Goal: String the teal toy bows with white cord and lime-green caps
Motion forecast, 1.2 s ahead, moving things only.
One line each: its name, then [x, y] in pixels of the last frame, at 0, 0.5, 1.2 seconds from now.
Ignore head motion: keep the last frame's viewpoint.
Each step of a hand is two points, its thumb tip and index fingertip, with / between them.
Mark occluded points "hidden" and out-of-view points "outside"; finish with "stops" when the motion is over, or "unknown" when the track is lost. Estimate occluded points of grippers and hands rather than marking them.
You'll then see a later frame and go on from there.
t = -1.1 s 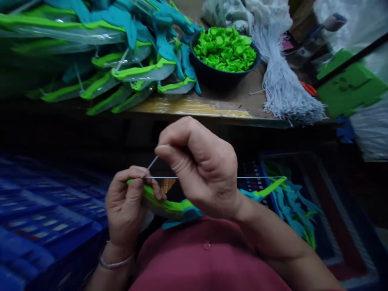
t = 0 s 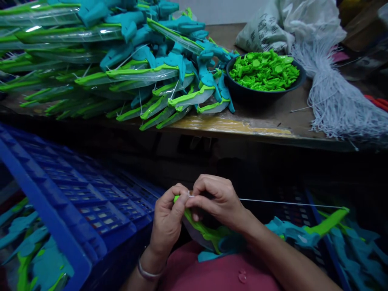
teal and green toy bow: [258, 238] [258, 231] [256, 228]
right hand: [186, 200]/[196, 202] [198, 199]/[192, 205] [198, 193]/[196, 199]

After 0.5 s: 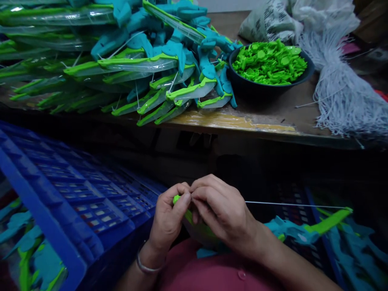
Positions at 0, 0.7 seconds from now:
right hand: [198, 200]/[191, 206] [197, 193]/[196, 199]

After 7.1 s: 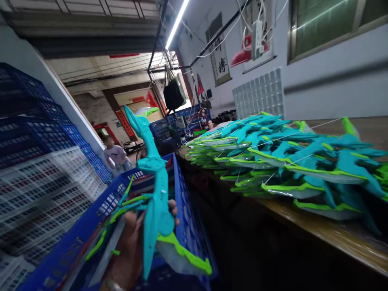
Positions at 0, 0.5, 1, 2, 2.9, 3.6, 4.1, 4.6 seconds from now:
teal and green toy bow: [155, 174] [206, 209] [263, 240] [264, 274] outside outside outside outside
lime-green cap: hidden hidden hidden [286, 272] outside outside outside outside
left hand: [140, 206]/[166, 197] [214, 188]/[223, 198] [271, 238]/[270, 218] outside/[269, 250] outside/[290, 270] outside outside outside

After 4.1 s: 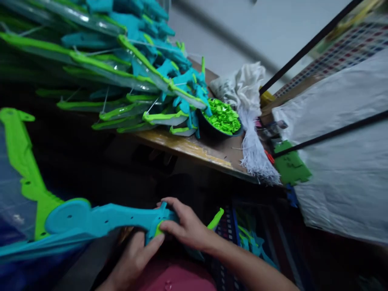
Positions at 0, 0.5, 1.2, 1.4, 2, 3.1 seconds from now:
teal and green toy bow: [158, 221] [155, 216] [162, 210] [165, 207] [170, 223] [170, 228]
lime-green cap: [159, 230] [156, 223] hidden hidden hidden hidden
lime-green cap: hidden hidden hidden [213, 143] [168, 228] [169, 229]
left hand: [162, 232]/[166, 219] [158, 223]/[155, 203] [156, 196]/[162, 200] [161, 197]/[164, 202] [168, 228]/[166, 216] [172, 233]/[168, 228]
right hand: [158, 229]/[160, 202] [217, 116]/[218, 117] unknown

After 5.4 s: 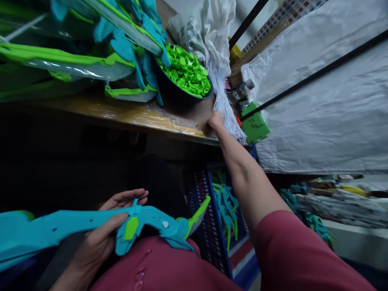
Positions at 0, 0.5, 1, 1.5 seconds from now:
teal and green toy bow: [133, 221] [142, 231] [157, 233] [120, 249]
lime-green cap: [131, 228] [140, 237] [156, 241] [119, 261]
white cord: hidden hidden [176, 170] [139, 219]
left hand: [128, 209]/[135, 193] [137, 217]/[141, 198] [154, 225]/[162, 214] [102, 253]/[124, 210]
right hand: [205, 117]/[209, 116] [213, 132]/[216, 132] [175, 216]/[168, 211] [192, 252]/[186, 259]

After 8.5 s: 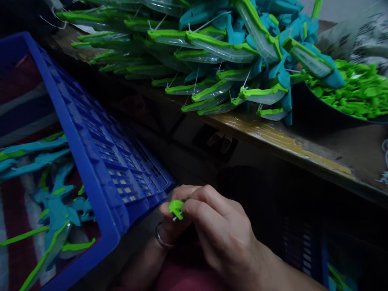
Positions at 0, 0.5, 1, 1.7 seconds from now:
teal and green toy bow: hidden hidden [285, 270] outside
white cord: [177, 217] [302, 239] [288, 212] [345, 259]
right hand: [191, 213]/[172, 212] [206, 196]/[199, 182] [340, 171]/[353, 168] [227, 196]/[234, 202]

